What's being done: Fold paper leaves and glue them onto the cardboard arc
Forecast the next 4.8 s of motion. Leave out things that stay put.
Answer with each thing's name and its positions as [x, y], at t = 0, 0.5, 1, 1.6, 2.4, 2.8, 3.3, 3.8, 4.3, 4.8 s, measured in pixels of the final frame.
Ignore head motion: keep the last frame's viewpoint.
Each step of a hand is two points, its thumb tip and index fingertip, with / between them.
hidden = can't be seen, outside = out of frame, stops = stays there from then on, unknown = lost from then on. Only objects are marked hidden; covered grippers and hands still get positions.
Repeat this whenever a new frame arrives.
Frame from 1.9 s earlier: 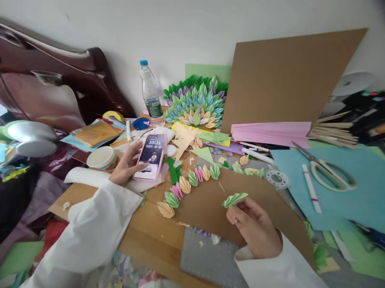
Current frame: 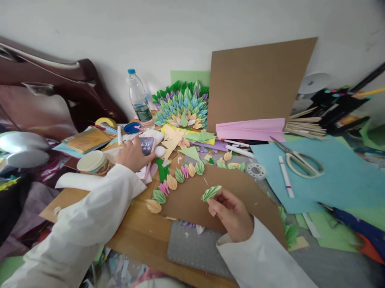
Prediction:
pleated green paper leaf: [211, 193] [218, 196] [218, 195] [215, 196] [225, 164] [227, 166] hidden hidden hidden hidden
left hand: [157, 153]/[140, 140] [155, 152]/[138, 136] [154, 153]/[139, 140] [214, 206]/[216, 197] [195, 140]/[196, 139] [227, 180]/[228, 166] [204, 138]/[206, 137] [172, 105]/[173, 104] [205, 145]/[204, 147] [214, 147]/[217, 147]
right hand: [209, 197]/[209, 202] [214, 200]/[215, 205] [213, 199]/[214, 202] [213, 201]/[214, 210] [223, 188]/[218, 203] [217, 190]/[210, 193] [209, 211]/[200, 225] [200, 276]/[188, 259] [202, 284]/[199, 283] unknown

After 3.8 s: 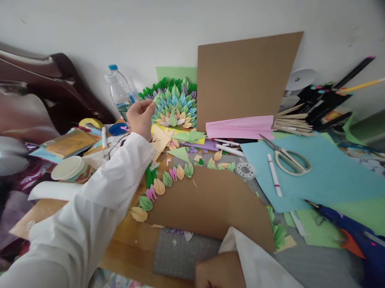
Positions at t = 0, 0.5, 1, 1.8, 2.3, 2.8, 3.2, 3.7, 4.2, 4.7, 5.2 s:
cardboard arc with glued leaves: [208, 202] [208, 202] [208, 202] [208, 202] [208, 202] [208, 202] [208, 202] [207, 211] [207, 233] [208, 221] [207, 221]
left hand: [157, 105]/[158, 104] [193, 147]/[192, 148] [202, 149]/[206, 148] [197, 148]/[194, 152] [190, 209]/[198, 213] [162, 216]/[163, 216] [154, 182]/[154, 203] [163, 197]/[167, 176] [166, 219]/[168, 205] [171, 202]/[172, 189] [163, 156]/[158, 153]
right hand: outside/[174, 273] outside unknown

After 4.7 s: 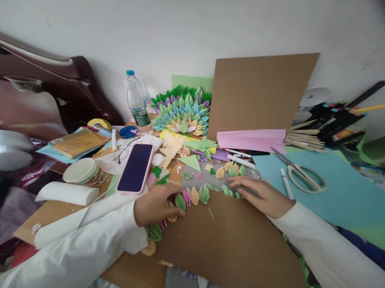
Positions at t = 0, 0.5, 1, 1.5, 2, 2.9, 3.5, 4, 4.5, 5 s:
peach paper triangle: hidden hidden hidden [169, 147] [179, 170] [215, 240] [193, 176] [182, 166] stops
left hand: [184, 213]/[184, 198] [174, 162]/[169, 159] [168, 156]/[164, 156] [165, 153]/[166, 153] [178, 170]/[180, 166] [217, 242]/[209, 246] [188, 177]/[190, 179] unknown

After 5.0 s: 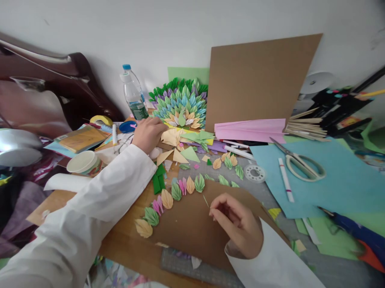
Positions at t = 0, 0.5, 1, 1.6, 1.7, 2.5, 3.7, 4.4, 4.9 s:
peach paper triangle: [169, 136] [165, 135] [174, 139] [142, 116] [143, 117] [171, 138] [174, 139] [165, 142] [165, 142]
light green paper triangle: [190, 154] [190, 154] [190, 154] [190, 154] [190, 154] [190, 154] [205, 133] [187, 143] [187, 143]
left hand: [164, 129]/[166, 133] [162, 133]/[164, 130] [167, 139]/[168, 138] [144, 121]/[140, 119] [144, 122]/[142, 120] [165, 143]/[169, 137] [173, 143]/[177, 138] [189, 161]/[197, 158] [181, 145]/[186, 138]
right hand: [213, 208]/[213, 214] [225, 196]/[222, 198] [177, 149]/[178, 142] [171, 144]/[170, 142] [172, 144]/[171, 142] unknown

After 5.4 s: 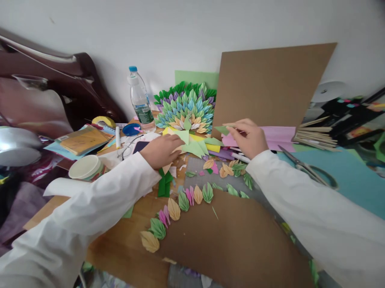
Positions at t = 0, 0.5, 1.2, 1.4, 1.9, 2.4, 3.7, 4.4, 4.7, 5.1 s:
light green paper triangle: [223, 130] [224, 213] [222, 243] [222, 239] [222, 242] [222, 244] [231, 249] [222, 259] [220, 264] [222, 264]
left hand: [181, 151]/[185, 147] [226, 199]/[221, 219] [222, 234]/[210, 257] [221, 248]/[210, 265] [222, 252]/[209, 270] [225, 259]/[211, 277] [227, 254]/outside [223, 255]/outside [223, 264]/outside [226, 268]/outside
right hand: [229, 127]/[224, 127] [247, 215]/[245, 219] [231, 258]/[229, 257] [233, 246]/[236, 256] [230, 244]/[235, 259] [232, 244]/[237, 255] [226, 254]/[222, 284] [235, 283]/[228, 269] [236, 275]/[230, 275] [228, 260]/[232, 270]

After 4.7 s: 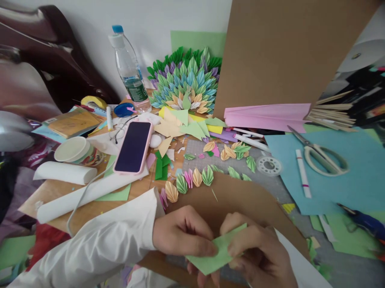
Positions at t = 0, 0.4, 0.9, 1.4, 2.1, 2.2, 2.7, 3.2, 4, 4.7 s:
light green paper triangle: [219, 250] [220, 248] [215, 244] [222, 235] [220, 237] [221, 239] [221, 243] [222, 237] [213, 232] [230, 218]
left hand: [221, 250]/outside [225, 254]/[214, 285] [224, 268]/[198, 259] [221, 243]/[218, 273] [221, 228]/[219, 268] [223, 231]/[216, 261] [223, 234]/[217, 251] [225, 239]/[220, 264] [231, 252]/[220, 252] [224, 232]/[224, 245]
right hand: [237, 262]/[229, 261] [226, 244]/[231, 253] [221, 231]/[229, 246] [225, 228]/[234, 244] [236, 251]/[225, 248] [236, 255]/[225, 253] [237, 250]/[225, 253] [230, 239]/[231, 242] [226, 227]/[228, 232] [228, 221]/[230, 220]

